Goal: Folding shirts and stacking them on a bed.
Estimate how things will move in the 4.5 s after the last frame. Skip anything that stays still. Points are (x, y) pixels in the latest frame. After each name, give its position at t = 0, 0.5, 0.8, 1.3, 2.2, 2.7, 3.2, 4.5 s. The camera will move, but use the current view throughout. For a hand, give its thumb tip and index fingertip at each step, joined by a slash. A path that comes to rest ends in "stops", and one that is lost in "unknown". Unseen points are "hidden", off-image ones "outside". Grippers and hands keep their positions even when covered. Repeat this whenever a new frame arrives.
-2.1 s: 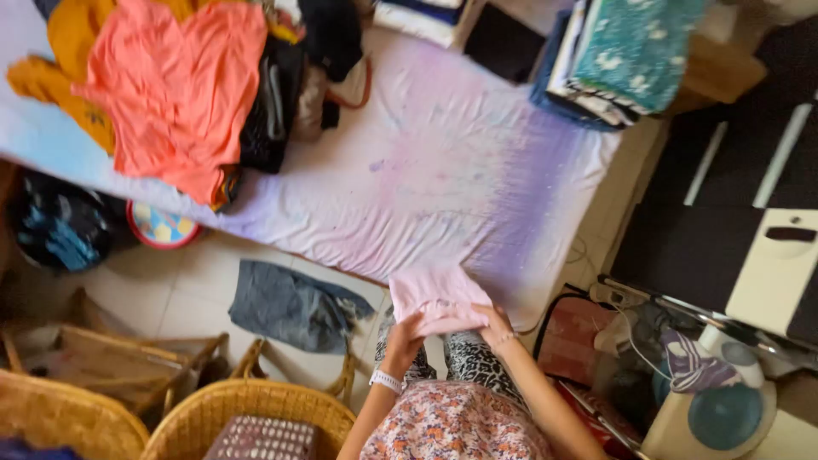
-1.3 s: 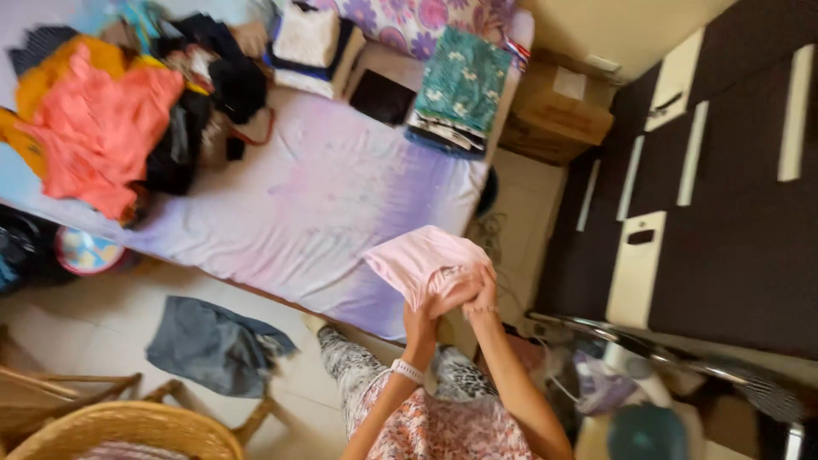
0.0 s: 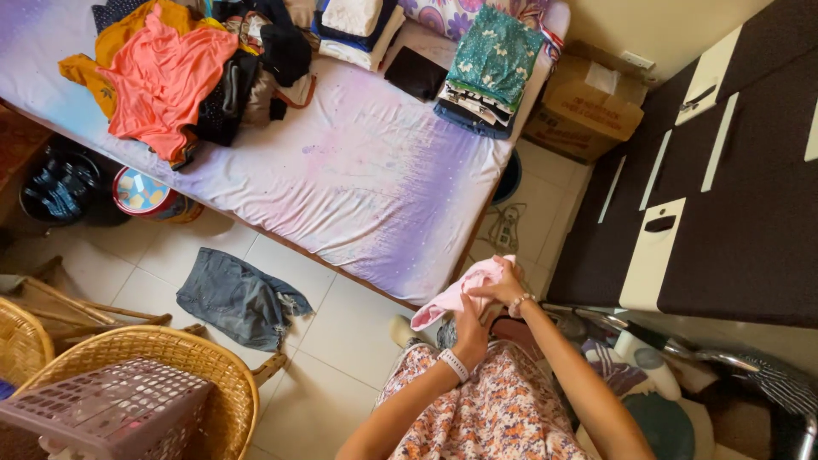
light pink folded t-shirt: (463, 291) (477, 200) (484, 134) (520, 38) (509, 37) (506, 34) (502, 39) (503, 42)
left hand: (462, 283)/(466, 287) (423, 262)/(461, 261) (439, 172)/(457, 167) (509, 65)/(499, 62) (515, 57)/(491, 39) (519, 48)/(499, 30) (511, 47)/(484, 40) (490, 38)/(473, 46)
right hand: (467, 294)/(494, 257) (485, 211)/(484, 162) (534, 101)/(498, 58) outside (544, 7)/outside (496, 24)/outside (491, 33)/(487, 12) (525, 85)/(516, 88)

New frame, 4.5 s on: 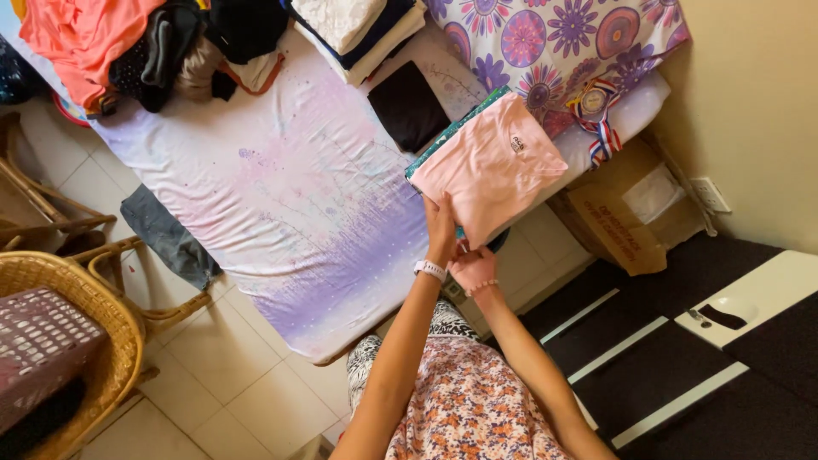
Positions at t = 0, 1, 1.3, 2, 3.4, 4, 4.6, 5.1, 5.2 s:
left hand: (442, 191)/(425, 179) (468, 196)/(445, 167) (468, 196)/(442, 166) (487, 226)/(452, 173) outside (189, 451)/(198, 443) (28, 294)/(34, 288) outside outside
right hand: (478, 243)/(468, 240) (544, 152)/(542, 146) (535, 162)/(551, 156) (469, 173)/(479, 143) outside/(292, 447) (218, 378)/(221, 371) (126, 274)/(132, 267) (49, 165)/(58, 153) (28, 131)/(43, 119)

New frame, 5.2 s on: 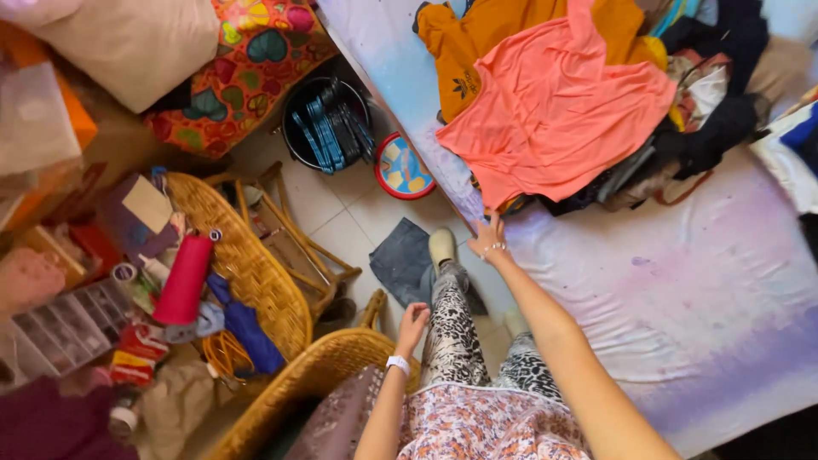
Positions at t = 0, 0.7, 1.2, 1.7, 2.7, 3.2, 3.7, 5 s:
coral tank top: (559, 112) (550, 110) (587, 102) outside outside outside outside outside
left hand: (429, 308)/(428, 302) (447, 156)/(446, 126) (510, 151)/(509, 145) outside outside outside outside outside
right hand: (468, 240)/(472, 224) (479, 200)/(485, 201) (634, 228)/(632, 224) outside outside outside outside outside

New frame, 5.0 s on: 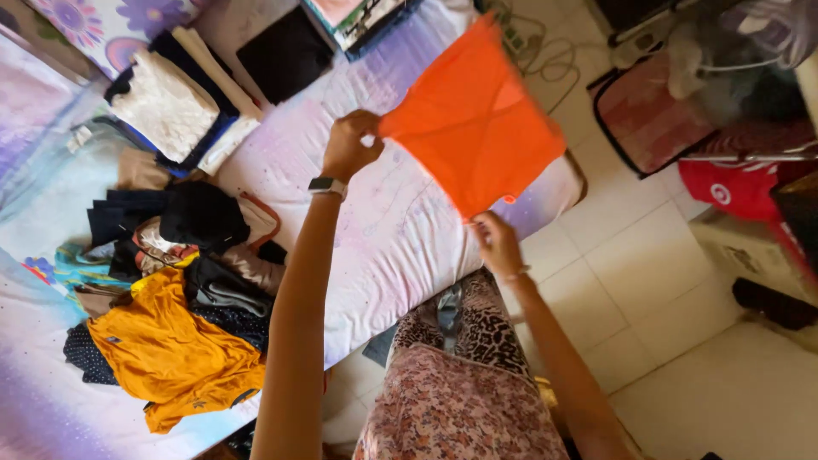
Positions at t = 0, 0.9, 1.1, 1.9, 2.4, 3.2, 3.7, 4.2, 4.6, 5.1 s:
coral tank top: (476, 125) (374, 198) (374, 198) (379, 202) (384, 208) (378, 192) (371, 186) (379, 201) (384, 212) (389, 211)
left hand: (380, 138)/(380, 131) (298, 267)/(282, 261) (364, 285)/(354, 283) (385, 283)/(382, 286) (385, 289)/(382, 290) (313, 186)/(305, 182) (298, 185)/(293, 180) (388, 259)/(385, 251) (408, 245)/(411, 215) (385, 231)/(378, 220)
right hand: (470, 226)/(470, 219) (404, 257)/(399, 245) (504, 214)/(500, 196) (493, 216)/(502, 215) (498, 232)/(503, 228) (395, 95)/(395, 88) (404, 78)/(409, 77) (460, 203)/(466, 185) (469, 259)/(467, 256) (459, 176)/(461, 172)

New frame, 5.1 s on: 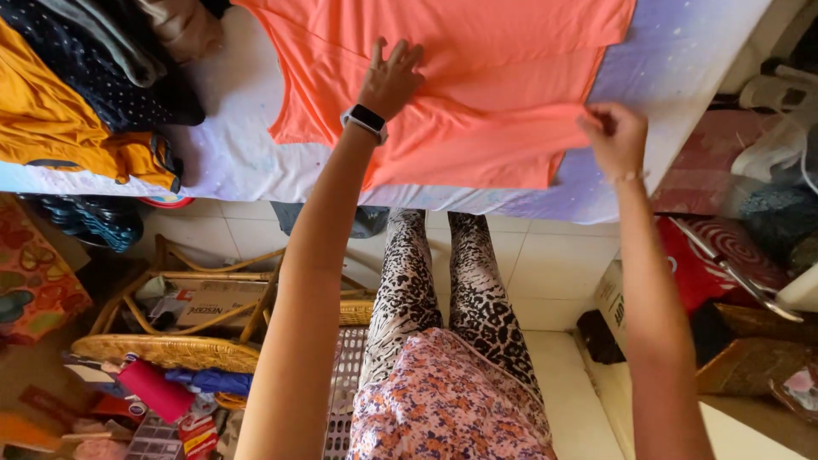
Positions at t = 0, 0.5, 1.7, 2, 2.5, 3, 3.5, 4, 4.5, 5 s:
coral tank top: (441, 77) (448, 76) (439, 85) (443, 79) (445, 45) (455, 46) (447, 50) (459, 37) (461, 17) (456, 9)
left hand: (413, 99)/(417, 77) (360, 32)/(348, 11) (352, 168)/(344, 169) (388, 99)/(388, 67) (375, 127)/(370, 114) (396, 81)/(400, 67) (363, 116)/(360, 107) outside outside outside
right hand: (580, 117)/(586, 115) (594, 72)/(602, 63) (555, 172)/(562, 173) (610, 37)/(623, 41) (593, 82)/(603, 85) (568, 79)/(577, 62) (583, 93)/(591, 87) outside outside outside

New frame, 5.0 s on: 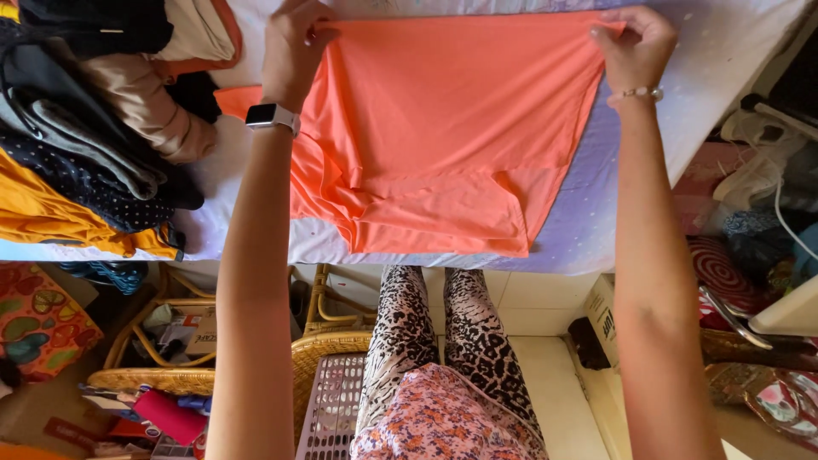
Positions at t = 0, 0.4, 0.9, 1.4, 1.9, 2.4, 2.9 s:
coral tank top: (435, 130) (435, 123) (408, 131) (386, 140) (393, 135) (420, 134) (436, 140)
left hand: (337, 33)/(337, 25) (333, 15)/(314, 29) (206, 103)/(211, 89) (188, 104)/(196, 87) (334, 120)/(338, 96) (362, 100)/(353, 56) (426, 84)/(426, 39)
right hand: (594, 28)/(604, 20) outside/(640, 12) outside outside (562, 113)/(573, 125) (578, 116)/(592, 109) (569, 142)/(581, 149)

